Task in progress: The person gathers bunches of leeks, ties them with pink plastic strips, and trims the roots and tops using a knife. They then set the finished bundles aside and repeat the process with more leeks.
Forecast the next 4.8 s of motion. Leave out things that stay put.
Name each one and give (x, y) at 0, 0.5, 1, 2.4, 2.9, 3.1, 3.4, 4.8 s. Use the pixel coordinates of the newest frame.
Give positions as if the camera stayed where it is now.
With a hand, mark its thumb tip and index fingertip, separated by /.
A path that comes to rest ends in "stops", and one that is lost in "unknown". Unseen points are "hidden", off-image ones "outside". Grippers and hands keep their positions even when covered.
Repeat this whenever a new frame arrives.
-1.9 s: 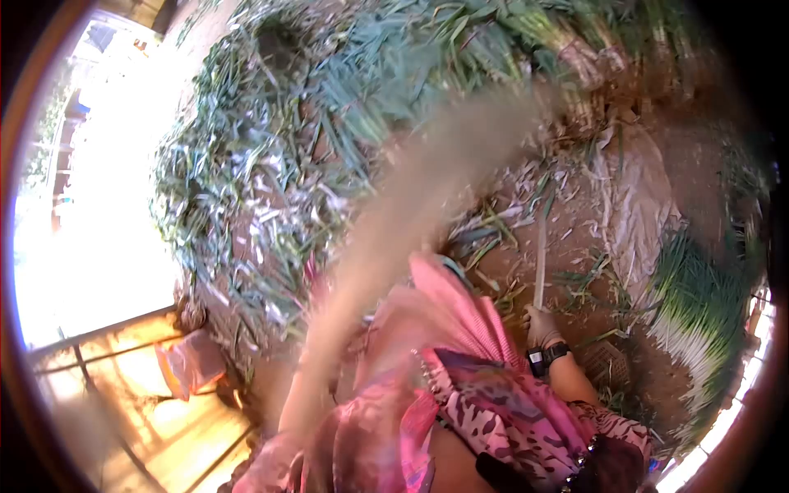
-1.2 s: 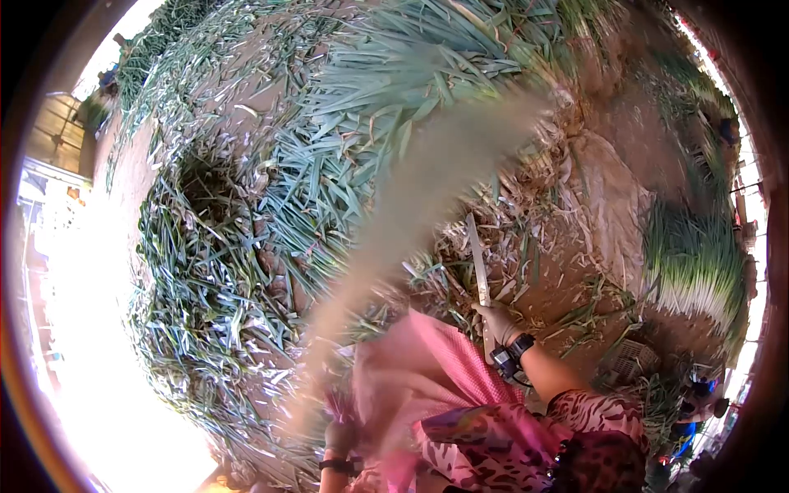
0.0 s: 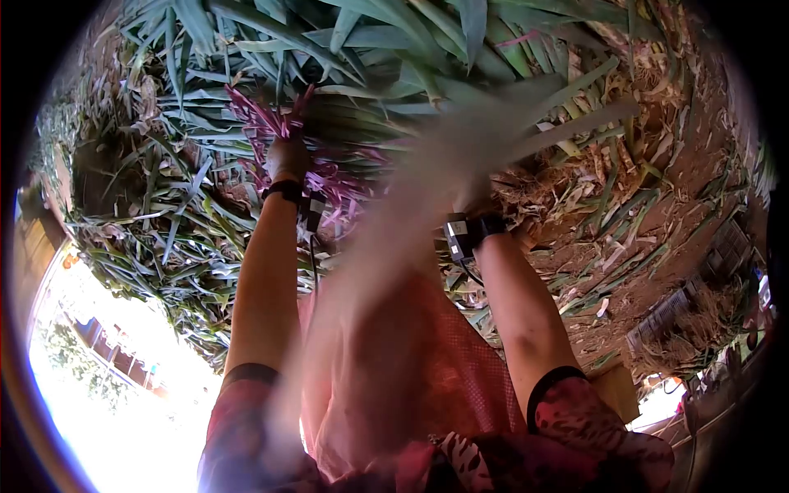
long knife: (545, 141) (573, 287) (668, 411) (680, 448) (697, 432) (707, 424) (712, 396) (705, 383)
bunch of pink plastic strips: (296, 148) (297, 233) hidden hidden hidden hidden (729, 383) hidden
bundle of unpeeled leeks: (382, 166) (469, 285) (646, 490) (729, 417) (726, 409) (722, 403) (720, 374) (717, 345)
left hand: (302, 134)/(295, 143) (325, 236)/(325, 241) outside unknown
right hand: (454, 159)/(447, 154) (541, 302)/(543, 298) (651, 416)/(644, 423) (685, 450)/(685, 448) (703, 430)/(704, 428) (713, 420)/(714, 417) (716, 395)/(716, 391) (704, 398)/(703, 397)

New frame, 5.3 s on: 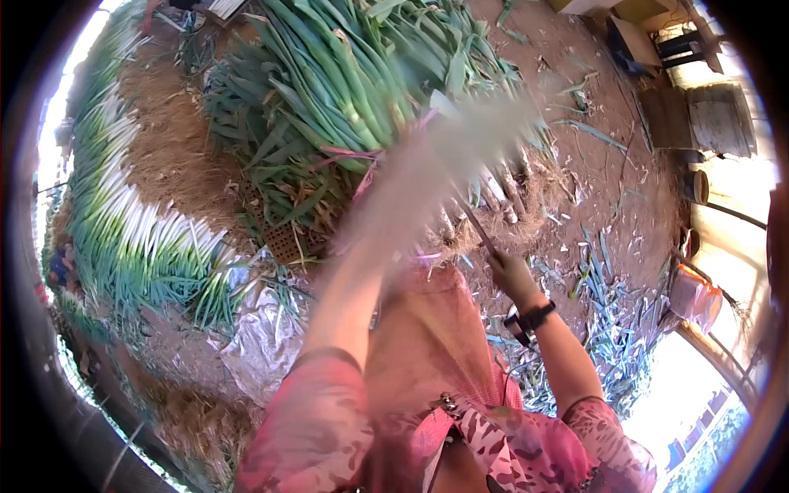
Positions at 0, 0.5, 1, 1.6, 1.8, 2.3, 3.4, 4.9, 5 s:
long knife: (470, 216) (519, 277) (582, 357) (630, 350) (641, 332) hidden (679, 10) hidden hidden
bunch of pink plastic strips: (382, 179) (301, 173) (448, 434) (534, 322) (578, 272) (718, 121) outside hidden hidden
left hand: (413, 190)/(400, 191) (290, 148)/(295, 164) (429, 479)/(409, 429) (531, 324)/(528, 333) (587, 254)/(584, 264) (724, 124)/(713, 118) unknown
right hand: (489, 257)/(491, 263) (529, 329)/(526, 329) (570, 404)/(565, 400) (615, 398)/(618, 390) (640, 367)/(638, 365) (664, 338)/(661, 343) unknown

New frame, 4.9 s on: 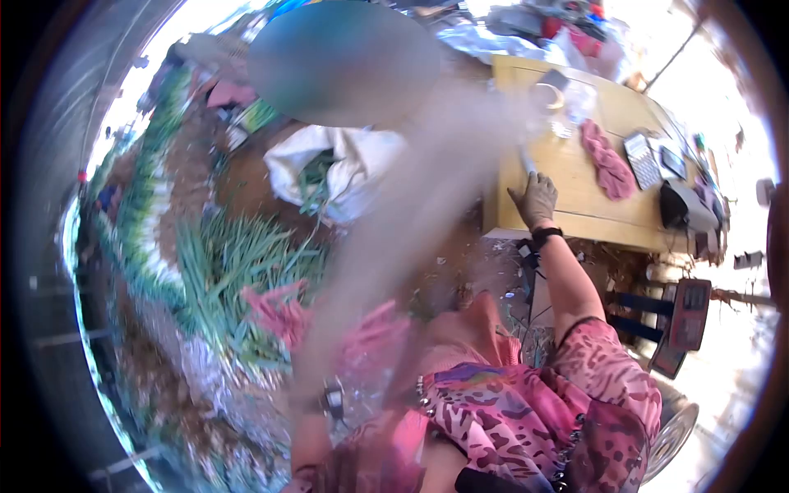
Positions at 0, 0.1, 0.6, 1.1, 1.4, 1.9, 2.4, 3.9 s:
bunch of pink plastic strips: (311, 325) (295, 316) (266, 359) (244, 390) (264, 412) (313, 468) outside outside
left hand: (318, 332)/(314, 318) (305, 320)/(300, 301) (257, 350)/(263, 339) (241, 400)/(244, 388) (251, 413)/(257, 402) (323, 471)/(320, 465) outside outside
right hand: (509, 192)/(528, 173) (461, 206)/(479, 172) (273, 392)/(262, 368) (266, 399)/(257, 398) (296, 420)/(286, 416) (298, 471)/(293, 467) outside outside

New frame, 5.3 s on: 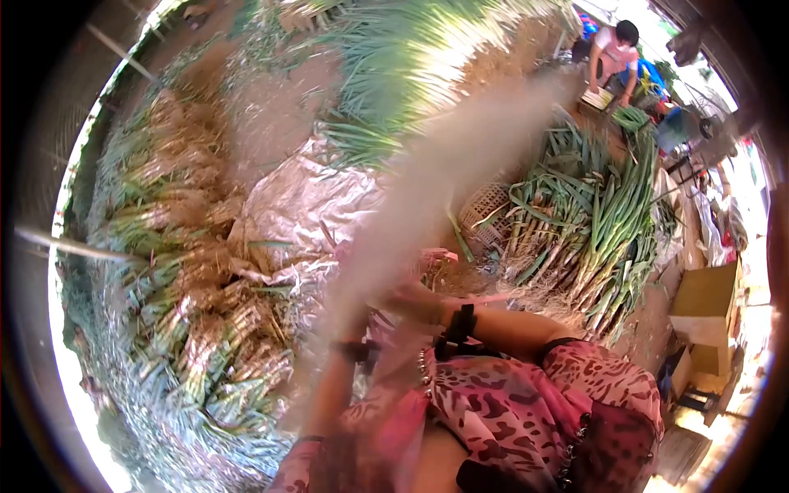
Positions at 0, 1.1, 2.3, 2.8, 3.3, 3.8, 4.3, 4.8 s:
bunch of pink plastic strips: (388, 290) (531, 127) (585, 115) (580, 72) (565, 27) outside hidden hidden
left hand: (372, 285)/(369, 273) (392, 73)/(392, 82) (453, 21)/(452, 25) (451, 32)/(451, 36) (447, 29)/(446, 32) (464, 31)/(461, 33) (474, 20)/(470, 18) (464, 15)/(457, 20)
right hand: (378, 303)/(369, 290) (525, 131)/(524, 130) (580, 115)/(580, 119) (578, 72)/(581, 76) (575, 85)/(575, 89) outside outside (473, 16)/(475, 22)

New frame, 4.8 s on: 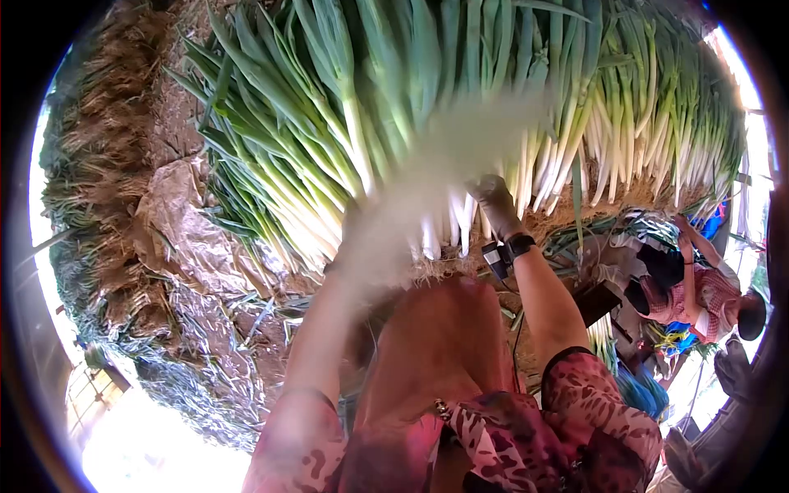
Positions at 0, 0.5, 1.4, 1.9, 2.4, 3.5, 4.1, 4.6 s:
large bunch of peeled leeks: (417, 160) (413, 159) (415, 162) (398, 172) (381, 165) (379, 157) (416, 146) (713, 98)
left hand: (401, 209)/(378, 197) (412, 201)/(400, 198) (391, 208)/(400, 195) (361, 200)/(377, 194) (347, 208)/(306, 208) (334, 230)/(353, 212) (395, 283)/(400, 206) unknown
right hand: (466, 185)/(479, 179) (451, 186)/(463, 180) (454, 187)/(440, 180) (454, 184)/(431, 190) (435, 187)/(414, 190) (416, 213)/(407, 212) (481, 206)/(454, 192) unknown

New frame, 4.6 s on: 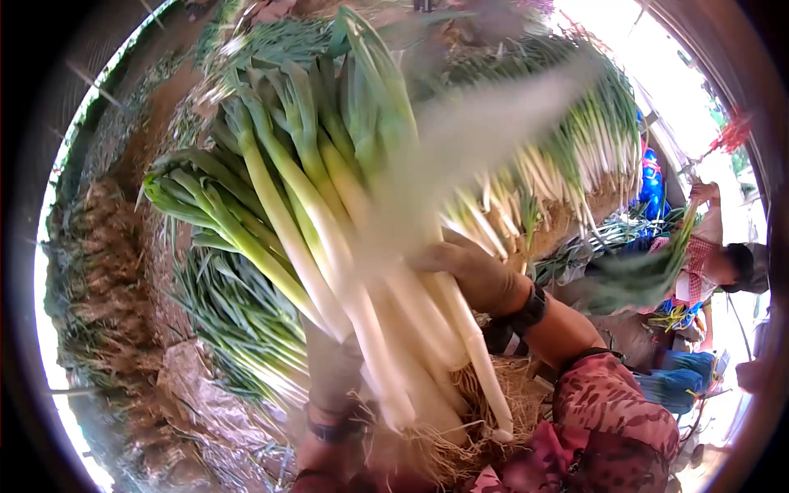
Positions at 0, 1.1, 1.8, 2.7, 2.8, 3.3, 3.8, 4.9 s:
large bunch of peeled leeks: (351, 240) (437, 224) (335, 320) stops
small bunch of peeled leeks: hidden hidden (411, 242) (362, 305) (359, 310) (360, 317) (423, 237) (480, 170)
left hand: (358, 328)/(342, 286) (429, 253)/(428, 259) (382, 306)/(376, 302) (352, 326)/(349, 325) (347, 328)/(347, 327) (337, 334)/(348, 333) (388, 263)/(419, 247) (372, 377)/(370, 377)
right hand: (418, 265)/(391, 249) (493, 244)/(491, 234) (490, 194)/(485, 190) (359, 323)/(362, 314) (355, 326)/(358, 319) (343, 342)/(343, 337) (426, 285)/(414, 260) (537, 398)/(535, 400)

